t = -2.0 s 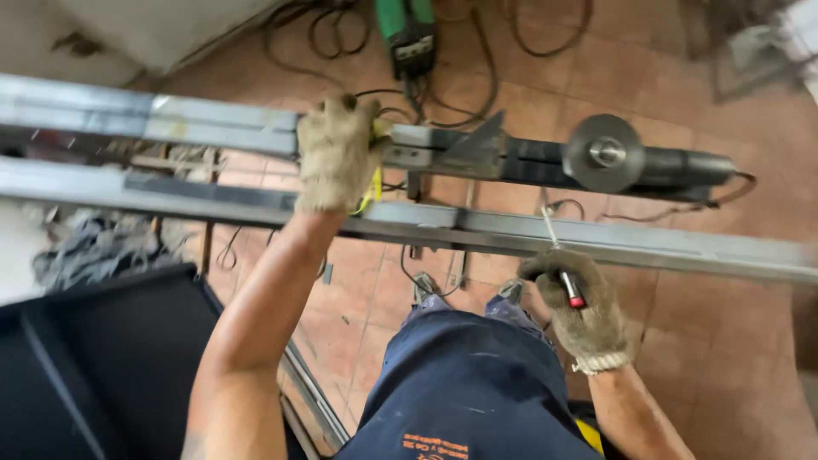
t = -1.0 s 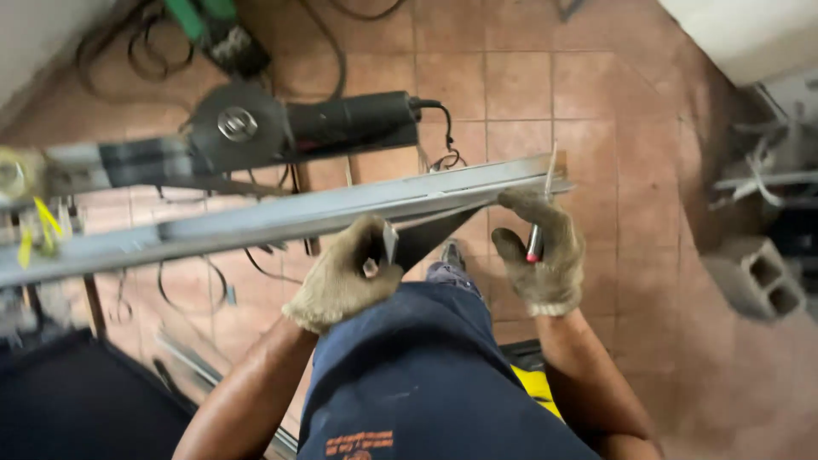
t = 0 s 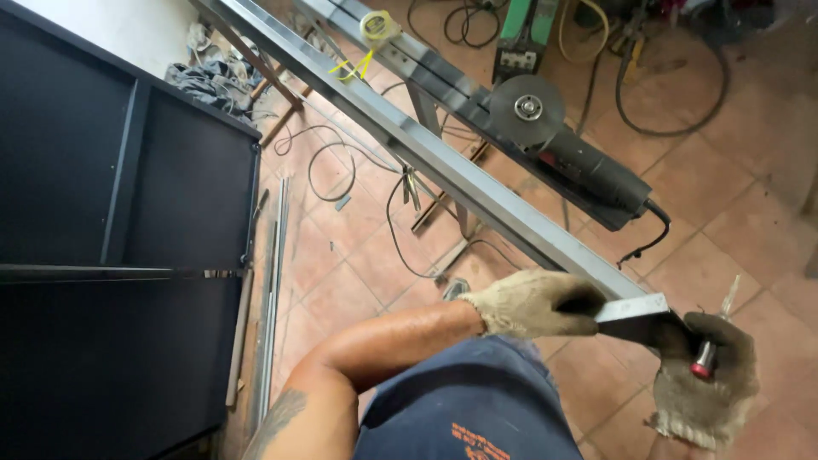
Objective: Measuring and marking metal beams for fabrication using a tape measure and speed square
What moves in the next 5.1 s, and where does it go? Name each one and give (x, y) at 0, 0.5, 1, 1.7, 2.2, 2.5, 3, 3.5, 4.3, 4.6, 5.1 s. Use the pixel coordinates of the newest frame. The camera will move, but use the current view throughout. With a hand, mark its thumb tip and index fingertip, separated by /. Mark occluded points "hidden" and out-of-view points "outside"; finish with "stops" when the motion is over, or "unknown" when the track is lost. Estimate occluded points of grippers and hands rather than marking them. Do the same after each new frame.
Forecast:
triangular metal speed square: (643, 322) (657, 301) (596, 289) (631, 273) (622, 264) (631, 261) (617, 262) (622, 261) (634, 264) stops
metal scribe with red cap: (713, 335) (772, 301) (687, 342) (692, 333) (698, 375) (690, 378) (696, 378) (692, 378) (687, 381) (681, 382) (670, 386)
left hand: (592, 327)/(601, 305) (638, 309)/(635, 258) (590, 306)/(572, 296) (640, 313)/(622, 301) (625, 304)/(607, 288) (623, 298)/(603, 283) (601, 299)/(602, 284) (616, 301)/(604, 282) (628, 311)/(609, 290) (626, 307)/(613, 287) (622, 304)/(612, 285)
right hand: (663, 319)/(694, 321) (705, 285)/(753, 279) (642, 369)/(658, 326) (649, 339)/(661, 315) (677, 362)/(697, 355) (659, 371)/(680, 358) (667, 359)/(681, 361) (662, 364)/(679, 354) (665, 361)/(682, 349) (657, 363)/(676, 351) (646, 366)/(669, 352)

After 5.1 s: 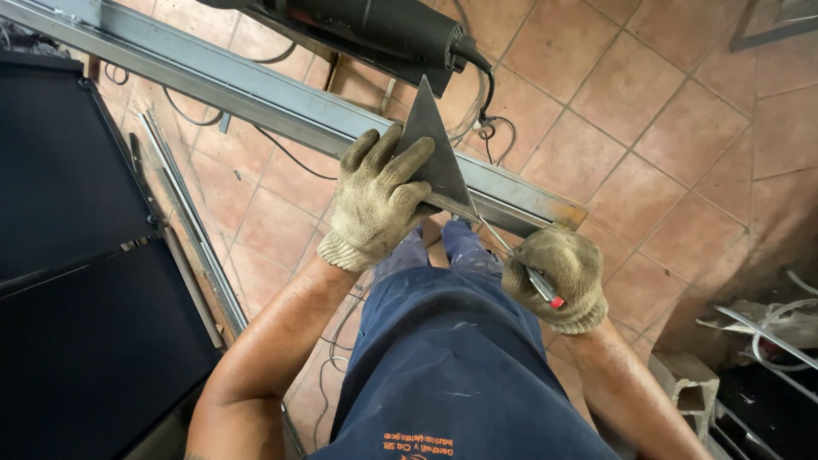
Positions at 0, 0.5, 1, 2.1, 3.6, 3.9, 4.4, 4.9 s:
metal scribe with red cap: (524, 266) (530, 258) (518, 245) (539, 245) (547, 262) (528, 244) (528, 251) (524, 242)
right hand: (500, 250)/(522, 228) (500, 257)/(525, 235) (494, 243)/(512, 219) (510, 253)/(523, 223) (505, 265)/(510, 244) (502, 243)/(511, 219) (497, 258)/(507, 235) (495, 240)/(513, 214)

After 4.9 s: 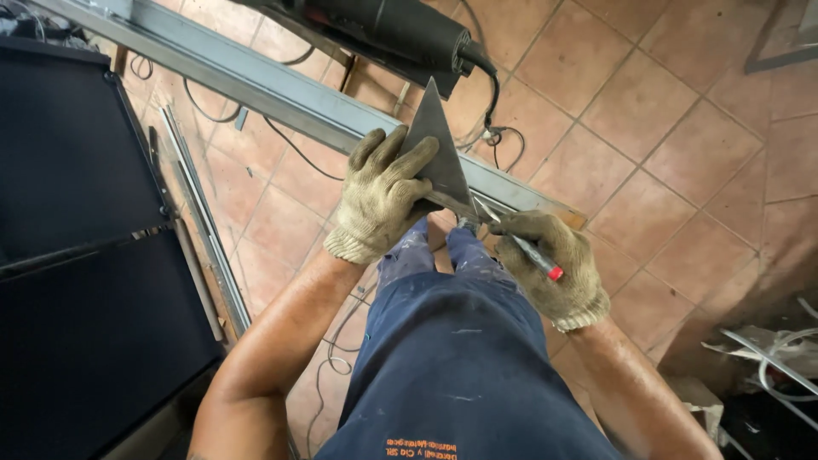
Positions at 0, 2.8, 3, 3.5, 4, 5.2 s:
triangular metal speed square: (436, 153) outside outside outside outside outside
metal scribe with red cap: (520, 241) hidden outside outside outside outside
left hand: (447, 197)/(433, 179) outside outside outside outside (311, 436)/(359, 422)

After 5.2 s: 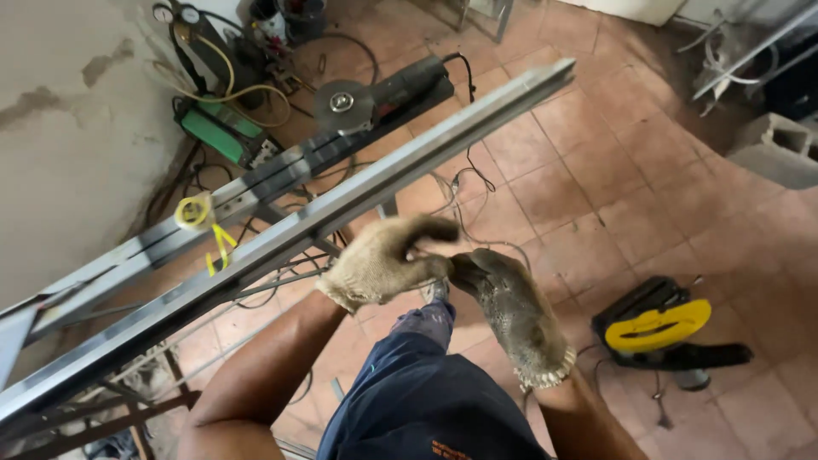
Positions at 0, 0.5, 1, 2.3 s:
black angle grinder: (381, 96) (391, 99) (448, 23) (716, 54)
long gray steel profile: (300, 233) (300, 233) (300, 233) (408, 196)
left hand: (449, 265)/(456, 223) (384, 114)/(368, 79) outside (538, 88)/(518, 89)
right hand: (499, 292)/(467, 246) (511, 156)/(497, 118) (548, 66)/outside (735, 24)/(709, 23)

